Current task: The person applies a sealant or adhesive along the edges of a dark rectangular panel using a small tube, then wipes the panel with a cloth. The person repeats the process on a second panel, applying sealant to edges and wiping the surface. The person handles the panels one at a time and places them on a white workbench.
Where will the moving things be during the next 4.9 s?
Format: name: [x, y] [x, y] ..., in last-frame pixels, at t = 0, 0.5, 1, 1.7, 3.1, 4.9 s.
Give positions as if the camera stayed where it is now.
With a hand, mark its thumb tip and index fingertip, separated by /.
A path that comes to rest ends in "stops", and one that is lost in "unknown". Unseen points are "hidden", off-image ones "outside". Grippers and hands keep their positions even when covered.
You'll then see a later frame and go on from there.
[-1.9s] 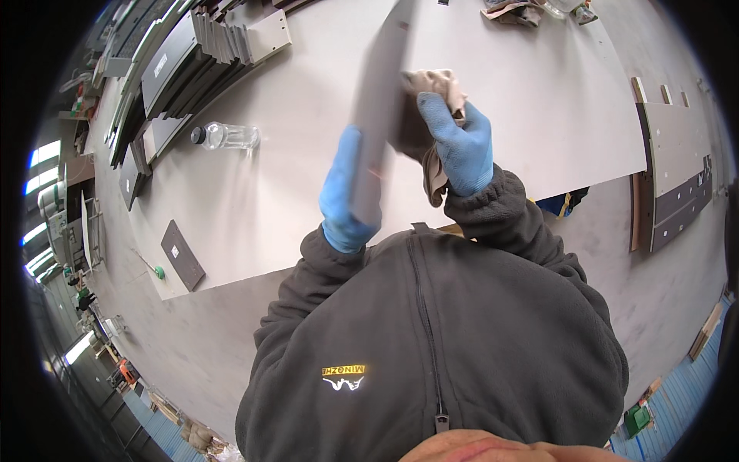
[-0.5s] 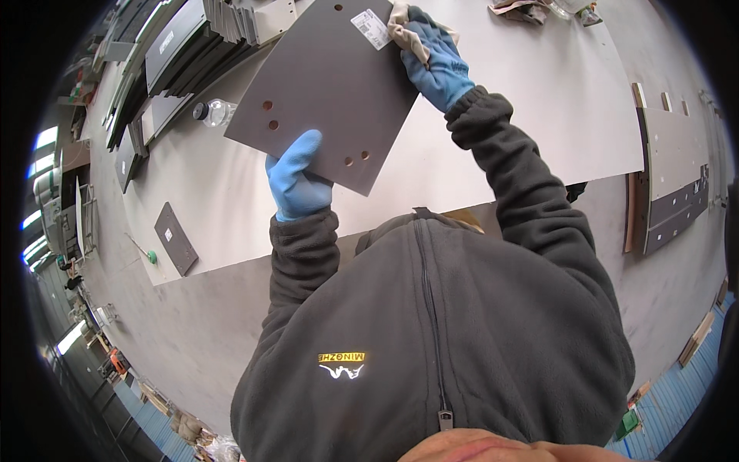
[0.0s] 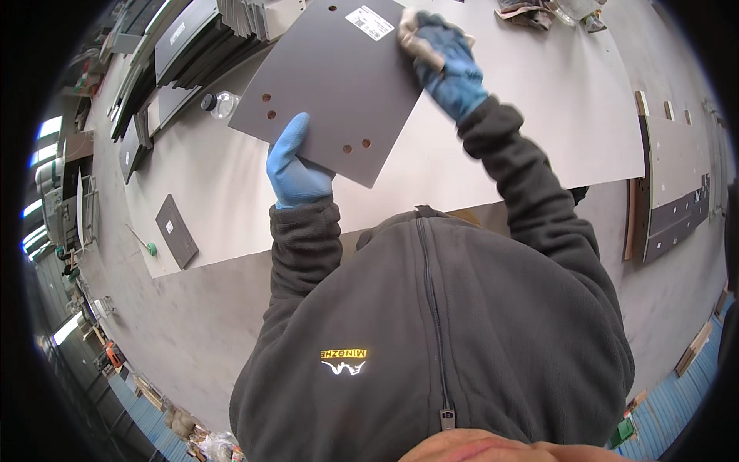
dark grey panel with holes and label: [333, 87] [325, 92] [337, 97] [390, 108] [228, 123] [310, 97]
beige wiping cloth: [423, 40] [412, 51] [345, 103] [316, 88] [567, 119] [618, 201]
left hand: [299, 121]/[303, 103] [297, 140]/[299, 113] [296, 152]/[296, 120] [341, 156]/[344, 142] [186, 204]/[193, 181] [272, 172]/[274, 152]
right hand: [411, 70]/[402, 57] [397, 61]/[391, 49] [364, 52]/[351, 40] [296, 143]/[269, 125] [577, 107]/[566, 110] [604, 185]/[608, 188]

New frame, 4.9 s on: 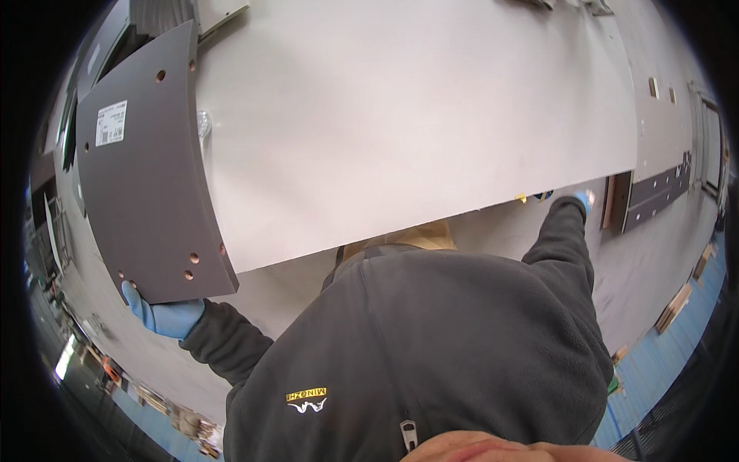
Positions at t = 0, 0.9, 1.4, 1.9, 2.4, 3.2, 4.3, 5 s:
dark grey panel with holes and label: [144, 179] [154, 132] [327, 37] [622, 111] [549, 127] [176, 228] [93, 145] hidden
dark grey panel with holes and label: [137, 248] [137, 248] [137, 248] [137, 248] [137, 248] [137, 248] [137, 248] [239, 198]
beige wiping cloth: [590, 199] [339, 182] [608, 156] [583, 131] stops
left hand: [130, 290]/[126, 264] [123, 248]/[124, 217] [217, 176]/[226, 119] [591, 115]/[595, 106] [472, 173]/[482, 146] [206, 297]/[213, 266] [193, 290]/[204, 278] [186, 281]/[205, 273]
right hand: [573, 182]/[579, 185] [337, 210]/[325, 197] [619, 162]/[623, 156] [627, 164]/[612, 148] [573, 174]/[562, 164] [217, 242]/[211, 232] [99, 153]/[101, 147] [149, 203]/[151, 191]

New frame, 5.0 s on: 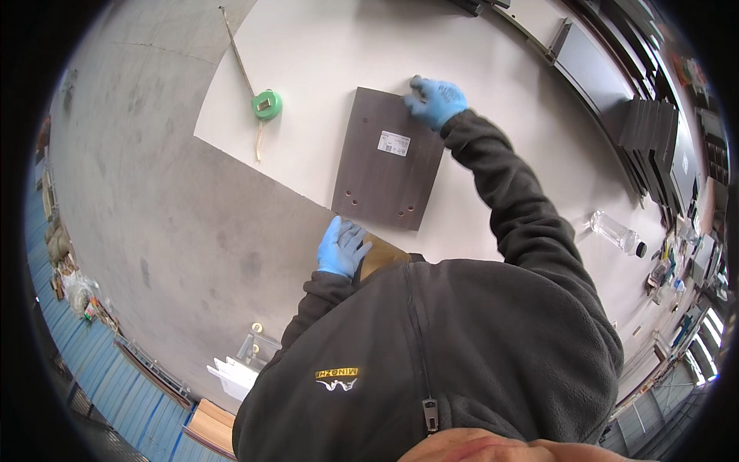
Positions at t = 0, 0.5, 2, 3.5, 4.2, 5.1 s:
dark grey panel with holes and label: [388, 159] [353, 207] [214, 242] [346, 236] [307, 281] [521, 335]
left hand: [335, 218]/[350, 222] [336, 246]/[338, 233] [243, 322]/[234, 301] [306, 297]/[299, 275] [327, 342]/[316, 328] [454, 322]/[468, 296]
right hand: [405, 99]/[416, 91] [388, 181]/[394, 158] [350, 273]/[339, 255] [551, 252]/[561, 262] [365, 323]/[364, 314] [559, 324]/[566, 322]

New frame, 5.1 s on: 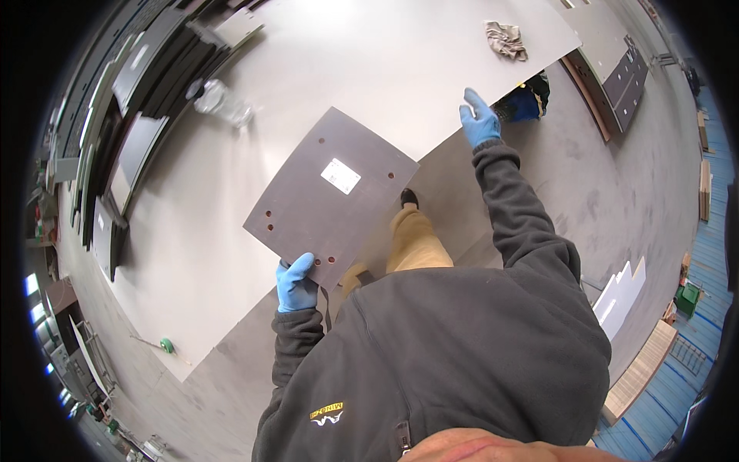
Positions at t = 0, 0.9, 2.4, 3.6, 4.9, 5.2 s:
dark grey panel with holes and label: [331, 196] [301, 138] [404, 134] [403, 135] [396, 139] [393, 135]
beige wiping cloth: [506, 40] [506, 40] [370, 110] [357, 130] [390, 110] [375, 179]
left hand: [307, 260]/[302, 235] [283, 208]/[271, 190] [377, 169]/[379, 157] [375, 167]/[369, 155] [336, 143]/[369, 145] [316, 153]/[359, 155]
right hand: [461, 104]/[466, 93] [485, 139]/[486, 120] [377, 144]/[366, 123] [371, 149]/[357, 135] [386, 135]/[388, 121] [391, 209]/[381, 201]

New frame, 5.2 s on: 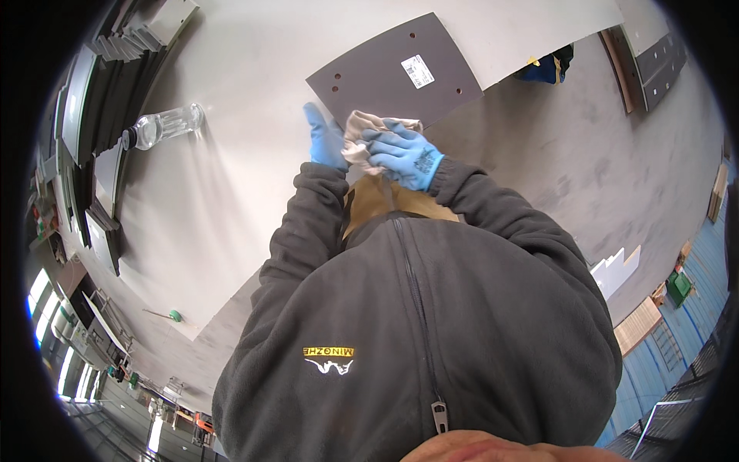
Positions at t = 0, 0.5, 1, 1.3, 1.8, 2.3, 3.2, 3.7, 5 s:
dark grey panel with holes and label: [393, 84] [387, 86] [382, 100] [256, 120] [239, 122] [224, 141] [285, 135] [368, 109] [364, 104]
beige wiping cloth: [369, 139] [440, 82] [525, 66] [358, 43] [604, 110] outside [552, 86] [368, 126] [307, 121]
left hand: [303, 110]/[354, 105] [327, 101]/[356, 99] [327, 126]/[340, 117] [219, 191]/[225, 171] [205, 194]/[209, 175] [197, 236]/[198, 213] [256, 204]/[261, 183] [326, 153]/[336, 141] [277, 128]/[281, 119]
right hand: [389, 167]/[378, 159] [437, 112]/[437, 88] [533, 67]/[522, 58] [357, 71]/[353, 55] [609, 108]/[602, 104] outside [576, 85]/[566, 86] [374, 162]/[359, 147] [340, 73]/[312, 96]

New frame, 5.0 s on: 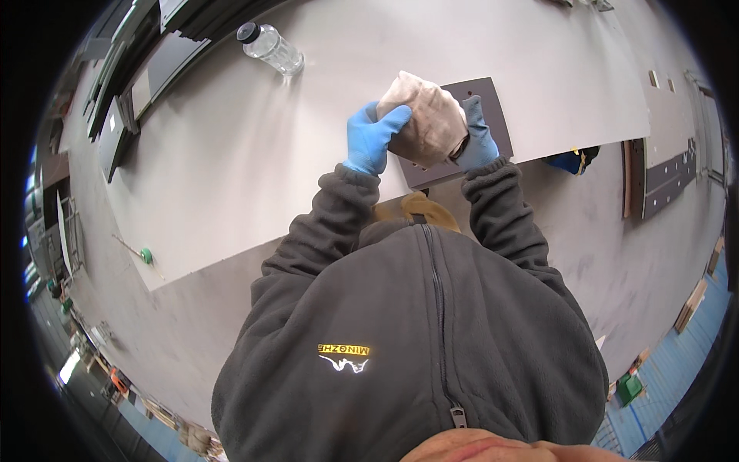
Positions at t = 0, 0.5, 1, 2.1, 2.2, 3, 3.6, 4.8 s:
beige wiping cloth: [425, 118] [374, 97] [413, 99] [457, 125] [456, 126] [418, 146] [451, 93] [387, 121]
clear plastic bottle with black cap: [271, 50] [271, 50] [271, 50] [422, 196] [421, 199] [366, 198] [292, 96] [301, 103]
left hand: [403, 109]/[399, 105] [356, 89]/[366, 87] [298, 56]/[249, 46] [431, 174]/[430, 185] [432, 180]/[431, 190] [382, 183]/[380, 189] [314, 93]/[292, 80] [418, 180]/[421, 183]
right hand: [478, 97]/[431, 102] [402, 93]/[372, 87] [434, 96]/[427, 90] [471, 130]/[460, 119] [471, 130]/[457, 122] [441, 128]/[415, 127] [457, 90]/[448, 87] [393, 136]/[382, 114]

